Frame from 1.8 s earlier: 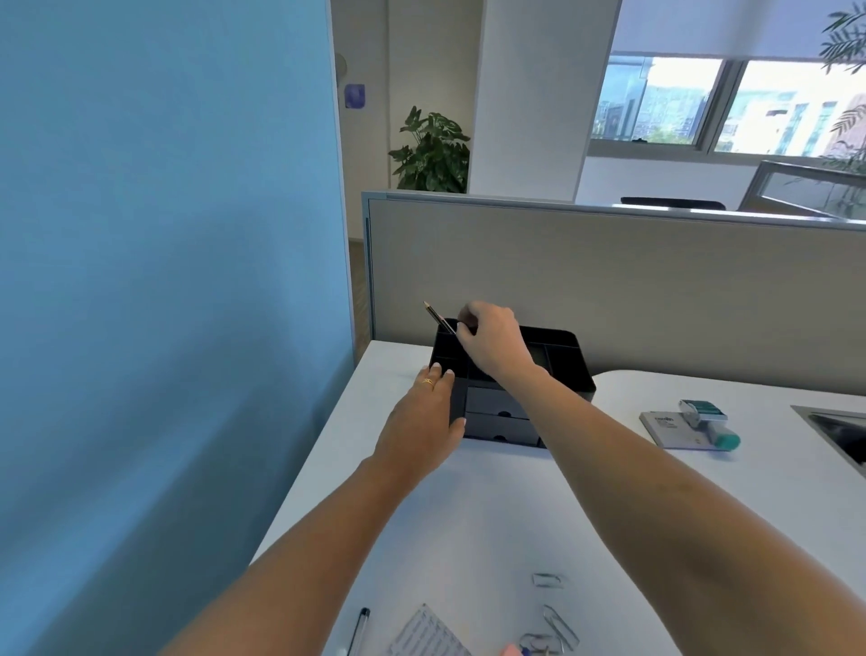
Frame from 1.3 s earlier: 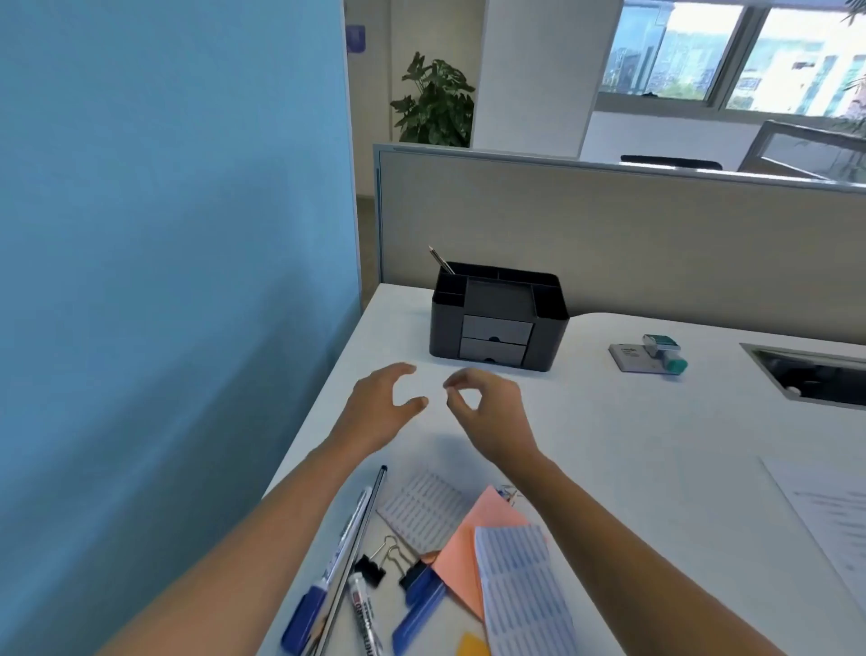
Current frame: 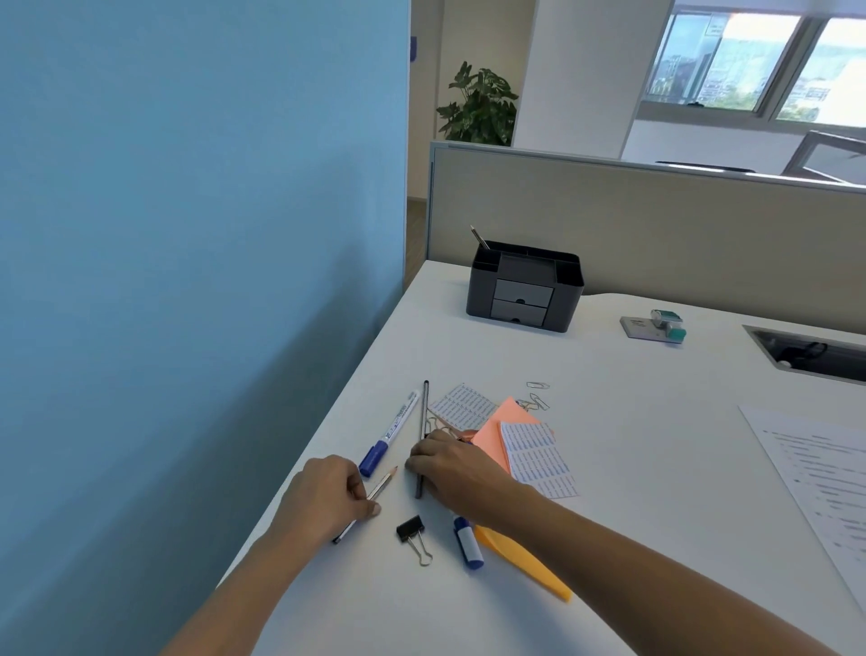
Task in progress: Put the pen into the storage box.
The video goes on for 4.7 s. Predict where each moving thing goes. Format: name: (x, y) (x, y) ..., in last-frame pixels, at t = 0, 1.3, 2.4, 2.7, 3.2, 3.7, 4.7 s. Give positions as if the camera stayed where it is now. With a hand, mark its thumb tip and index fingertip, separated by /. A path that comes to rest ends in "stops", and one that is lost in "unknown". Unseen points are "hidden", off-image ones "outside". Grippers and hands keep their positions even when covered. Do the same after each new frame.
short dark pencil: (365, 505) (417, 436) (425, 457) (439, 454) (473, 381) (516, 262) hidden
long silver-grey pencil: (422, 436) (439, 413) (425, 415) (445, 410) (485, 347) (532, 232) (493, 235)
left hand: (380, 506)/(361, 500) (420, 441)/(426, 425) (432, 456)/(443, 446) (447, 452)/(458, 449) (456, 378)/(457, 378) (447, 347)/(438, 328) (447, 335)/(437, 316)
right hand: (425, 462)/(404, 457) (445, 396)/(440, 384) (427, 439)/(420, 423) (439, 433)/(433, 418) (473, 365)/(474, 353) (521, 246)/(523, 240) (506, 245)/(508, 246)

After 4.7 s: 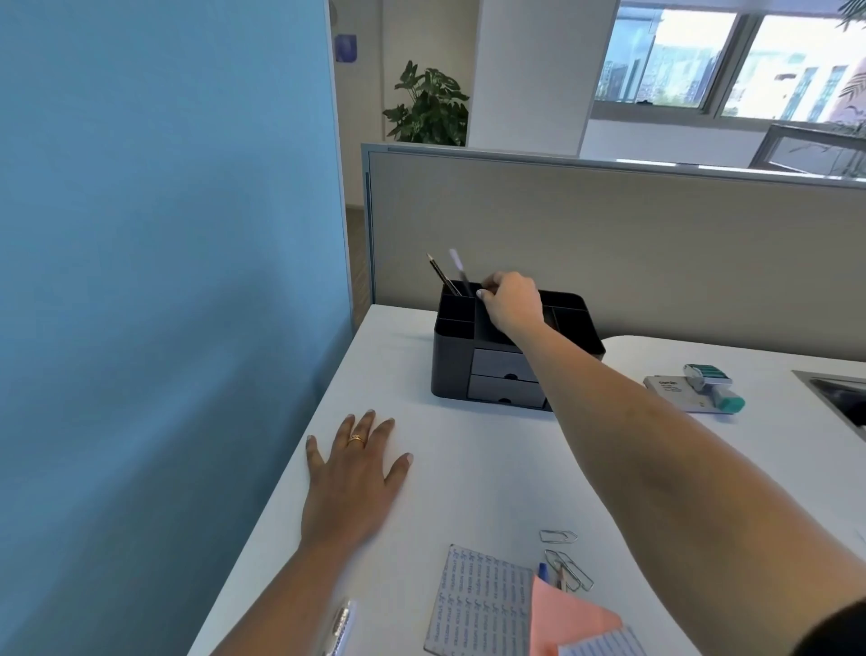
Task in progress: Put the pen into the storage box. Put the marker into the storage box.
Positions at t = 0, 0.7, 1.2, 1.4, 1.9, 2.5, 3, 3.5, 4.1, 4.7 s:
white marker with blue cap: (341, 630) (341, 630) (341, 630) (341, 630) (341, 630) outside outside outside outside outside
white marker with white-and-blue cap: outside outside outside outside outside outside outside outside (442, 643) (431, 651)
left hand: (403, 446)/(388, 409) (397, 450)/(387, 416) (331, 547)/(364, 527) (308, 590)/(346, 567) outside outside outside outside outside outside
right hand: (482, 288)/(483, 287) (490, 318)/(481, 313) (443, 609)/(425, 613) outside outside outside outside outside outside outside

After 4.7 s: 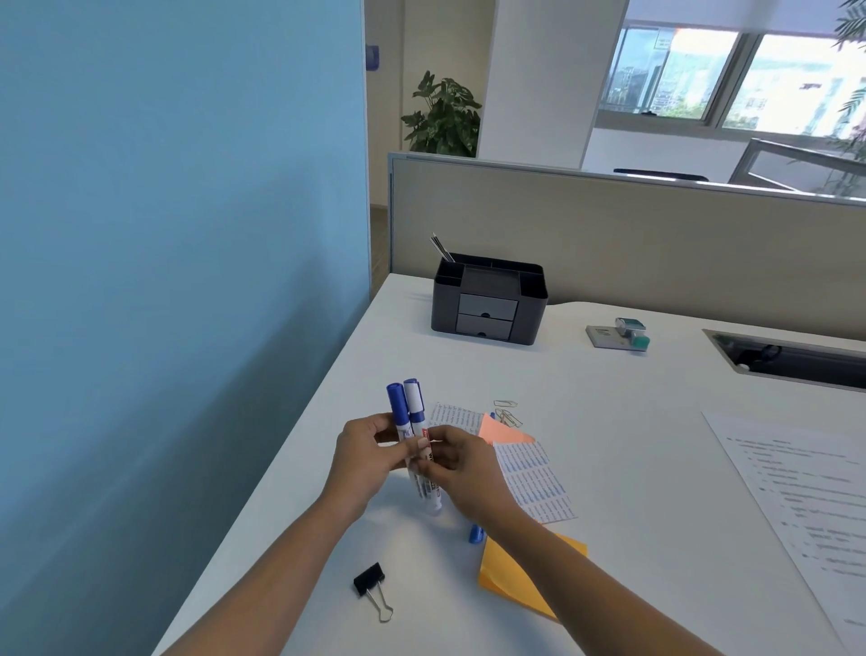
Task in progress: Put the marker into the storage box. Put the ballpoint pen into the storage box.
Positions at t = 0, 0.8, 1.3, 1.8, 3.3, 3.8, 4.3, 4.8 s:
white marker with blue cap: (407, 441) (447, 301) (466, 218) (446, 248) (452, 264) stops
white marker with white-and-blue cap: (422, 442) (458, 304) (475, 222) (457, 256) (461, 265) stops
pair of blue ballpoint pens: (478, 533) (478, 533) (478, 533) (478, 533) (478, 533) (478, 533) (478, 533) (487, 501)
orange sticky notes with printed backing: (533, 482) (533, 482) (533, 482) (533, 482) (533, 482) (594, 506) (606, 522) (601, 523)
orange sticky note pad: (502, 431) (502, 431) (502, 431) (502, 431) (502, 431) (554, 453) (574, 467) (565, 481)
left hand: (425, 441)/(420, 418) (394, 373)/(376, 356) (397, 361)/(379, 342) (395, 362)/(379, 340) (428, 415)/(419, 383) (428, 459)/(425, 431) (417, 458)/(414, 436) (409, 455)/(411, 438)
right hand: (418, 461)/(418, 436) (448, 314)/(451, 301) (463, 231)/(470, 224) (451, 253)/(457, 248) (455, 407)/(452, 393) (505, 471)/(507, 450) (525, 497)/(506, 451) (486, 504)/(462, 491)

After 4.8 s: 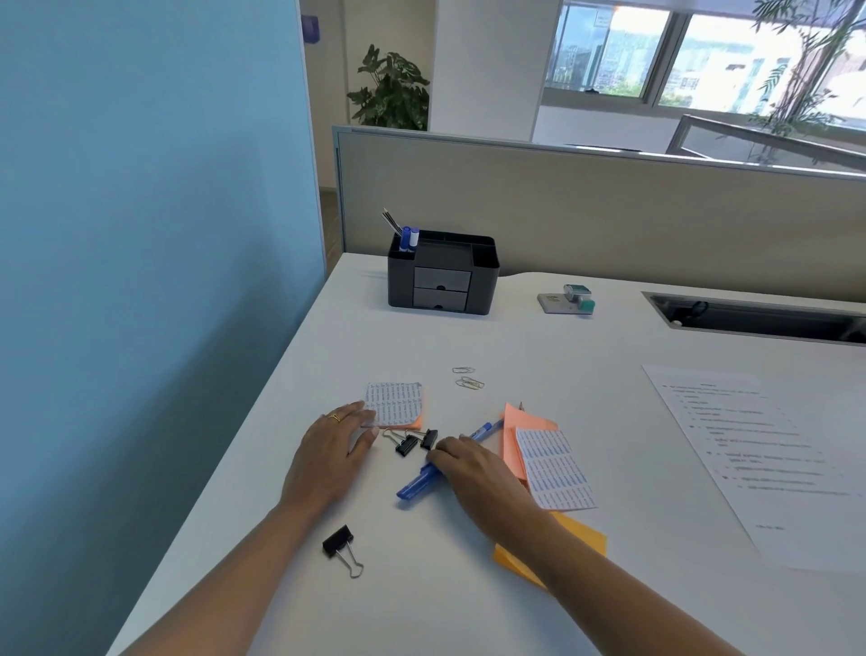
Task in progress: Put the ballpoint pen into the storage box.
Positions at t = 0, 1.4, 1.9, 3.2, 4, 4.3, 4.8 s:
pair of blue ballpoint pens: (448, 459) (425, 444) (416, 425) (412, 291) (398, 227) (395, 245) (392, 245)
left hand: (372, 426)/(373, 410) (407, 408)/(402, 419) (417, 421)/(422, 390) (354, 355)/(339, 336) (349, 355)/(328, 331) (350, 356)/(327, 332) (354, 362)/(333, 340)
right hand: (448, 463)/(425, 454) (420, 442)/(404, 425) (419, 434)/(404, 421) (404, 308)/(400, 300) (398, 246)/(398, 241) (394, 254)/(394, 245) (401, 315)/(405, 299)

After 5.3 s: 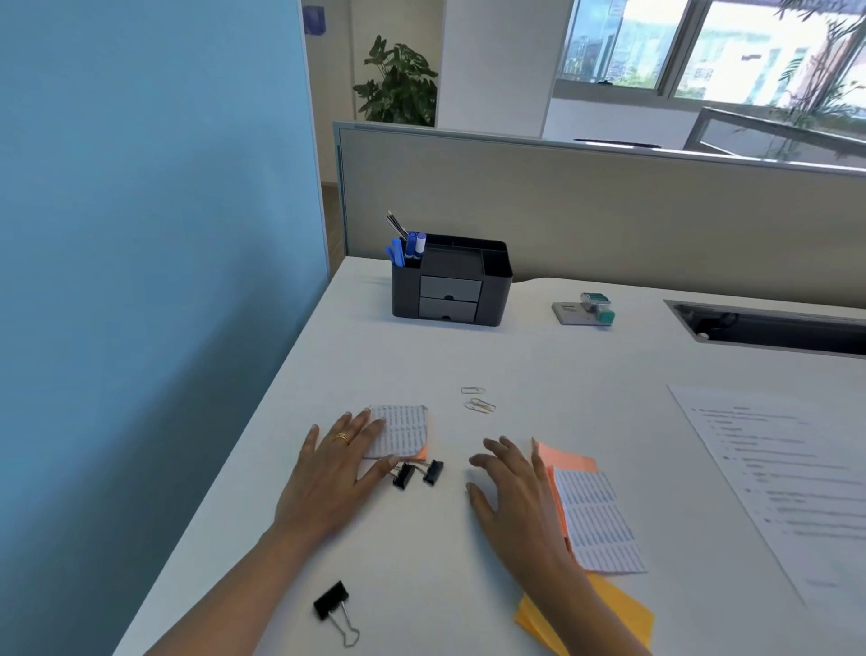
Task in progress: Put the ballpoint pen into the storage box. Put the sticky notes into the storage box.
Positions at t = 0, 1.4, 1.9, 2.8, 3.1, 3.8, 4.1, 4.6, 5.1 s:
small grey pencil stub: (543, 451) (543, 451) (479, 451) (455, 322) (445, 234) hidden hidden hidden hidden
orange sticky notes with printed backing: (598, 521) (593, 496) (578, 498) stops
orange sticky note pad: (560, 469) (543, 449) (530, 466) stops
left hand: (389, 460)/(382, 410) (385, 481)/(378, 435) (382, 478)/(378, 435) (364, 400)/(358, 377) (359, 367)/(349, 345) (352, 367)/(347, 380) (359, 365)/(348, 348) (356, 380)/(347, 355) (374, 429)/(366, 402)
right hand: (473, 490)/(468, 470) (497, 473)/(488, 442) (492, 440)/(476, 422) (456, 299)/(452, 295) (453, 219)/(449, 216) (440, 229)/(433, 228) (449, 230)/(441, 226) (452, 308)/(443, 302) (458, 466)/(439, 462)

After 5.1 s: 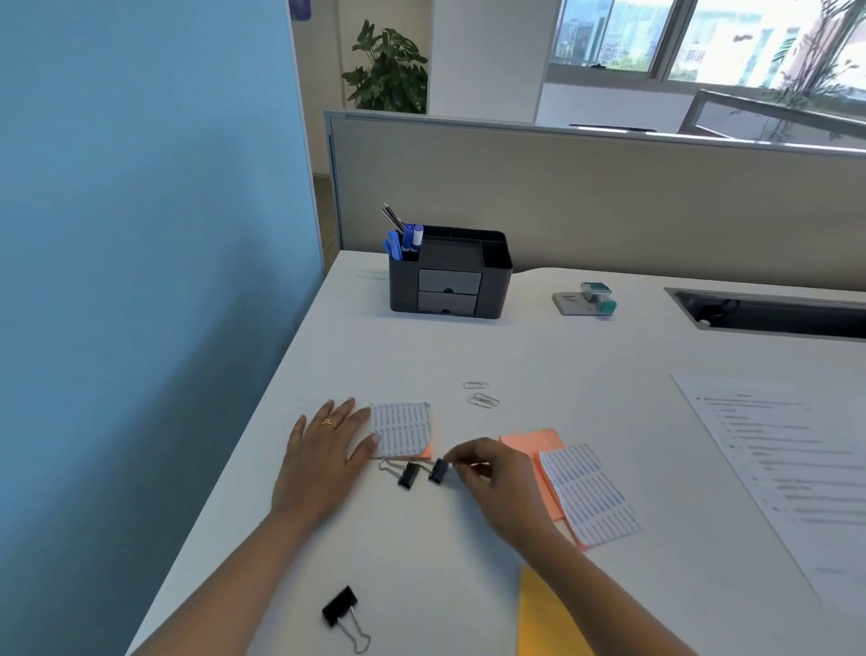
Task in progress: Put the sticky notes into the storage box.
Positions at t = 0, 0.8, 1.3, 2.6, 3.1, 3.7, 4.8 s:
orange sticky notes with printed backing: (589, 495) (572, 478) (576, 482) (449, 456) (416, 462) (434, 449) (379, 495)
orange sticky note pad: (537, 461) (537, 461) (537, 461) (524, 461) (504, 462) (497, 427) (435, 467)
left hand: (377, 429)/(367, 401) (364, 447)/(363, 419) (407, 449)/(409, 429) (419, 477)/(436, 462) (403, 489)/(423, 467) (406, 471)/(419, 448) (341, 427)/(369, 491)
right hand: (463, 464)/(444, 460) (571, 486)/(594, 467) (567, 498)/(604, 461) (521, 482)/(564, 462) (546, 480)/(534, 481) (529, 440)/(508, 443) (458, 482)/(441, 490)

